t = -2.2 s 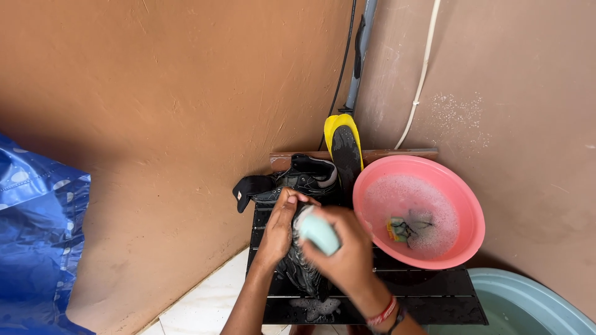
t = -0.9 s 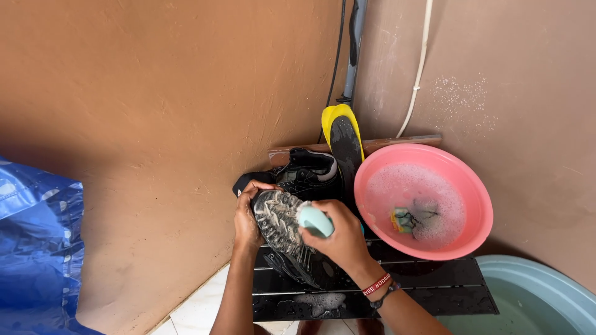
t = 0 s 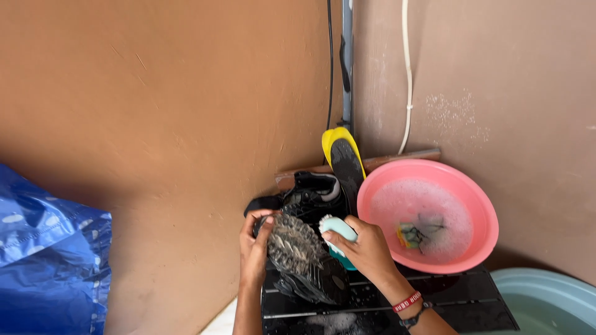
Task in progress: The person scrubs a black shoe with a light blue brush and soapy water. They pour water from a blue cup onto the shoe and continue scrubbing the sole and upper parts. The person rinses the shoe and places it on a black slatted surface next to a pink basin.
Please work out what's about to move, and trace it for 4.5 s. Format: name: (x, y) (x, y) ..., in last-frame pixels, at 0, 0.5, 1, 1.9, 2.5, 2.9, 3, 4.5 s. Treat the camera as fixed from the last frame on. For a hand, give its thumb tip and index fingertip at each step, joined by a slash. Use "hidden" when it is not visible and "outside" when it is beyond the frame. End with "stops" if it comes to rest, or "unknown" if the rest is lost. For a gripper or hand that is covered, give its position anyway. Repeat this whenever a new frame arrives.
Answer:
black shoe: (303, 257) (296, 258) (291, 262) (293, 253) (295, 264) (296, 245) (298, 246) (300, 249)
light blue scrub brush: (337, 230) (318, 256) (306, 252) (287, 285) (307, 244) (295, 267) (291, 277) (303, 282)
left hand: (270, 218)/(272, 215) (265, 221)/(271, 215) (270, 224)/(277, 219) (274, 221)/(282, 218) (279, 220)/(288, 217) (287, 222)/(298, 219) (287, 222)/(297, 219) (291, 224)/(307, 229)
right hand: (324, 234)/(350, 242) (312, 264)/(317, 266) (292, 274)/(304, 272) (279, 292)/(291, 291) (296, 260)/(303, 258) (286, 282)/(294, 280) (284, 284)/(296, 281) (294, 292)/(310, 286)

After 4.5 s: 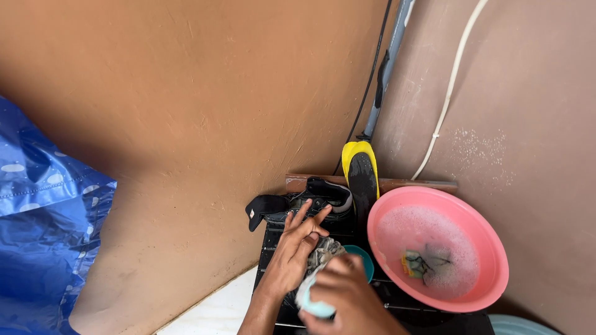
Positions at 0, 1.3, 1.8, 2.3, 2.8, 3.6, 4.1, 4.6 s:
black shoe: (319, 261) (320, 268) (323, 291) (313, 275) (322, 288) (309, 276) (303, 272) (312, 287)
light blue scrub brush: (315, 296) (324, 292) (348, 263) (325, 281) (345, 258) (329, 269) (317, 285) (335, 273)
left hand: (316, 232)/(328, 240) (319, 237)/(332, 247) (325, 242)/(335, 248) (321, 239)/(334, 247) (323, 238)/(336, 245) (297, 220)/(310, 230) (266, 213)/(303, 228) (291, 218)/(309, 235)
right hand: (304, 305)/(323, 302) (309, 307)/(326, 298) (330, 278)/(345, 273) (309, 299)/(329, 289) (325, 272)/(340, 266) (309, 287)/(323, 276) (301, 303)/(317, 297) (318, 287)/(330, 279)

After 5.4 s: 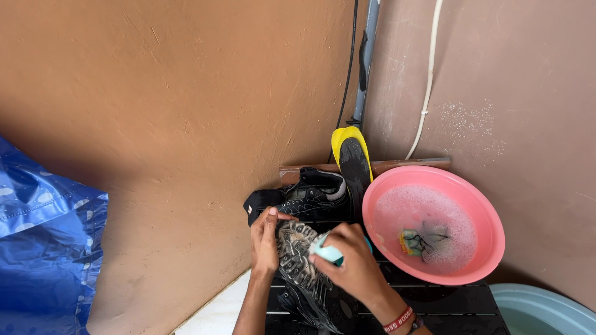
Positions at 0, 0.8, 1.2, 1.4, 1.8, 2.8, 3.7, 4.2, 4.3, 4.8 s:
black shoe: (308, 275) (307, 270) (308, 274) (300, 270) (305, 273) (307, 272) (303, 267) (307, 262) (307, 260) (316, 267)
light blue scrub brush: (325, 249) (324, 256) (327, 257) (315, 280) (326, 268) (328, 269) (354, 246) (349, 250) (344, 250) (344, 245)
left hand: (273, 209)/(293, 222) (276, 205)/(294, 220) (276, 206)/(294, 220) (275, 206)/(291, 220) (278, 205)/(289, 222) (278, 205)/(290, 220) (268, 223)/(281, 227) (275, 216)/(297, 219) (275, 216)/(298, 215) (288, 224)/(318, 227)
right hand: (307, 268)/(316, 257) (304, 281)/(318, 267) (309, 277)/(321, 266) (303, 307)/(315, 290) (314, 290)/(330, 281) (315, 299)/(330, 287) (362, 224)/(348, 232) (347, 233)/(351, 246) (339, 237)/(350, 253) (325, 250)/(337, 246)

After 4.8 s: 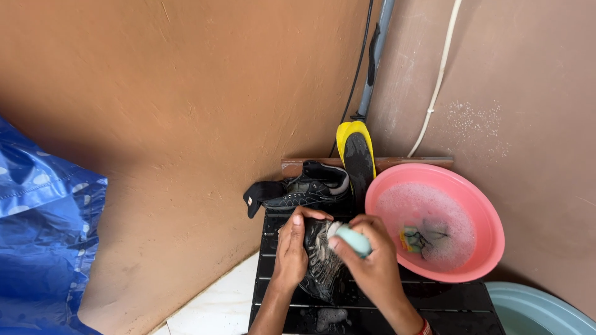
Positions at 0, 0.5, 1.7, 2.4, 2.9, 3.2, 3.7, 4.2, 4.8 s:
black shoe: (321, 261) (322, 263) (288, 261) (292, 271) (306, 275) (305, 276) (307, 275) (305, 276) (300, 265)
light blue scrub brush: (349, 239) (343, 246) (362, 290) stops
blue plastic cup: hidden hidden (343, 243) (332, 222) (302, 198) (298, 196) (298, 196) (295, 199) (331, 227)
left hand: (295, 216)/(324, 220) (303, 218)/(329, 224) (257, 206)/(274, 217) (273, 204)/(288, 210) (313, 217)/(314, 213) (308, 214)/(317, 209) (321, 246)/(317, 213) (318, 238)/(314, 209) (306, 219)/(297, 201)
right hand: (330, 244)/(341, 241) (325, 253)/(341, 253) (357, 250)/(357, 251) (365, 230)/(369, 217) (350, 206)/(355, 196) (347, 202)/(351, 195) (348, 203)/(349, 194) (347, 204)/(349, 197) (368, 238)/(370, 226)

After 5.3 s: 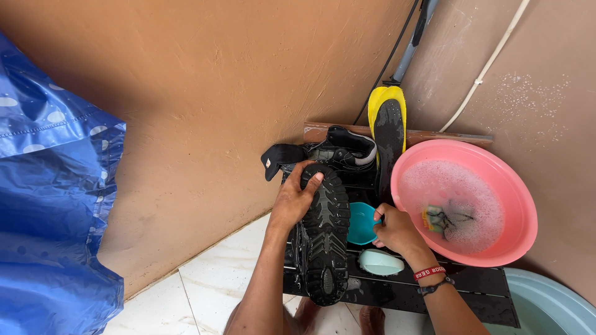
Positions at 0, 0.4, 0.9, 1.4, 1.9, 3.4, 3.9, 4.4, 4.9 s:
black shoe: (323, 234) (322, 237) (318, 226) (316, 225) (316, 223) (306, 222) (326, 240) (338, 263) (336, 294)
light blue scrub brush: (380, 262) (380, 262) (379, 261) (342, 251) (340, 247) (356, 233) (370, 243) (375, 271) (392, 261)
left hand: (321, 175)/(317, 163) (313, 174)/(311, 164) (306, 168)/(290, 155) (317, 178)/(292, 159) (313, 173)/(289, 159) (299, 172)/(274, 160) (308, 188)/(286, 188) (317, 220)/(334, 200) (308, 305)/(333, 250)
right hand: (377, 229)/(373, 223) (374, 242)/(377, 230) (384, 267)/(384, 262) (338, 262)/(342, 256) (338, 260)/(341, 257) (348, 248)/(358, 247) (363, 246)/(377, 251) (368, 274)/(376, 275) (381, 261)/(399, 267)

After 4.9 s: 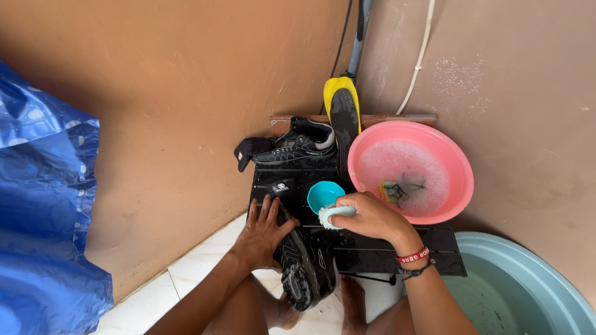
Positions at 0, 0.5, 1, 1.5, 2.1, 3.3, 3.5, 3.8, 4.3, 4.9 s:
black shoe: (302, 258) (316, 252) (316, 237) (316, 241) (316, 238) (317, 241) (324, 239) (334, 249) (356, 258) (351, 261)
light blue scrub brush: (336, 215) (350, 205) (364, 206) (366, 212) (361, 220) (358, 221) (375, 206) (366, 222) (353, 232) (338, 241)
left hand: (278, 270)/(298, 220) (302, 273)/(317, 232) (341, 261)/(328, 206) (340, 267)/(337, 221) (348, 256)/(338, 214) (348, 259)/(335, 217) (353, 252)/(331, 211) (363, 250)/(330, 218) (358, 264)/(332, 235) (340, 264)/(329, 235)
right hand: (331, 219)/(347, 223) (345, 209)/(365, 213) (349, 202)/(375, 213) (357, 217)/(375, 221) (351, 225)/(370, 225) (353, 229)/(363, 226) (362, 213)/(371, 213) (354, 223)/(368, 229) (345, 234)/(359, 237) (333, 247)/(343, 246)

